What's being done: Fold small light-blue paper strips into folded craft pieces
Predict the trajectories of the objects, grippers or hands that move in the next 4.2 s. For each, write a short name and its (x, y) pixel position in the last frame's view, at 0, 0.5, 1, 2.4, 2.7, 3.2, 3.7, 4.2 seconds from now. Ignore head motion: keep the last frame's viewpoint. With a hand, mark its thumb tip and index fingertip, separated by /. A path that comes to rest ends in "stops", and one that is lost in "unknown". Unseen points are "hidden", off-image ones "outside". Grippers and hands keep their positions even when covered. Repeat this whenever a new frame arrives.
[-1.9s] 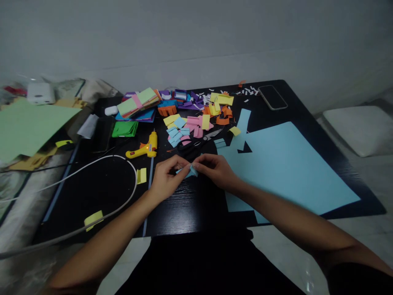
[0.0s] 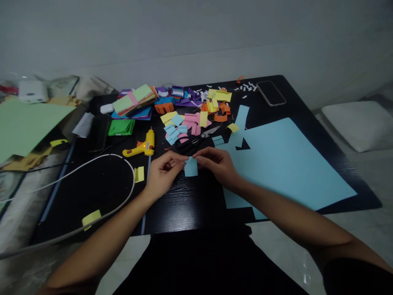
small light-blue paper strip: (191, 166) (191, 168) (191, 167) (191, 160) (190, 151) (188, 157) (187, 158) (187, 162)
left hand: (186, 161)/(187, 161) (188, 160)/(188, 161) (188, 161)/(188, 161) (186, 161)/(187, 160) (187, 162)/(187, 158) (184, 160)/(183, 144) (186, 163)/(188, 152) (184, 161)/(186, 156)
right hand: (194, 158)/(193, 158) (190, 163)/(194, 155) (190, 163)/(193, 155) (192, 161)/(191, 158) (192, 161)/(193, 150) (190, 163)/(192, 156) (192, 161)/(192, 150) (192, 163)/(190, 153)

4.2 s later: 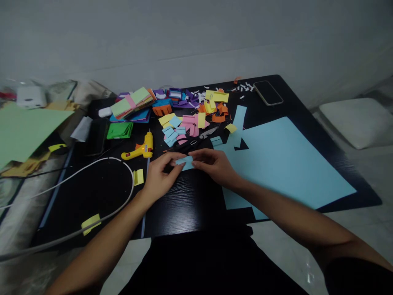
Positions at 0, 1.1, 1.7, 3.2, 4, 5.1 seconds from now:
left hand: (183, 163)/(185, 157) (185, 167)/(188, 164) (187, 166)/(191, 164) (185, 163)/(185, 161) stops
right hand: (191, 165)/(188, 155) (190, 163)/(191, 164) stops

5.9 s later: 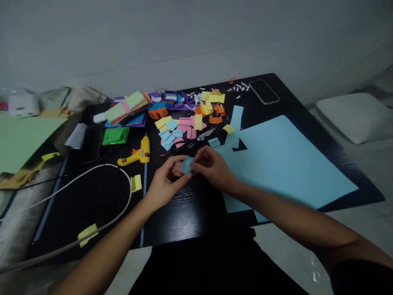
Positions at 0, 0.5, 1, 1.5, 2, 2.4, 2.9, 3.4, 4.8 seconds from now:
left hand: (191, 175)/(188, 159) (192, 177)/(190, 163) (188, 173)/(187, 159) (187, 174)/(191, 160) (192, 176)/(193, 164) (192, 176)/(196, 162) (190, 172)/(186, 160) (190, 170)/(184, 169) (189, 171)/(186, 159)
right hand: (188, 165)/(197, 160) (192, 168)/(187, 165) (184, 173)/(185, 165) (185, 175)/(188, 170) (191, 169)/(189, 170) (188, 169)/(189, 169) (193, 163)/(193, 164) (192, 164)/(193, 166) (189, 167)/(188, 166)

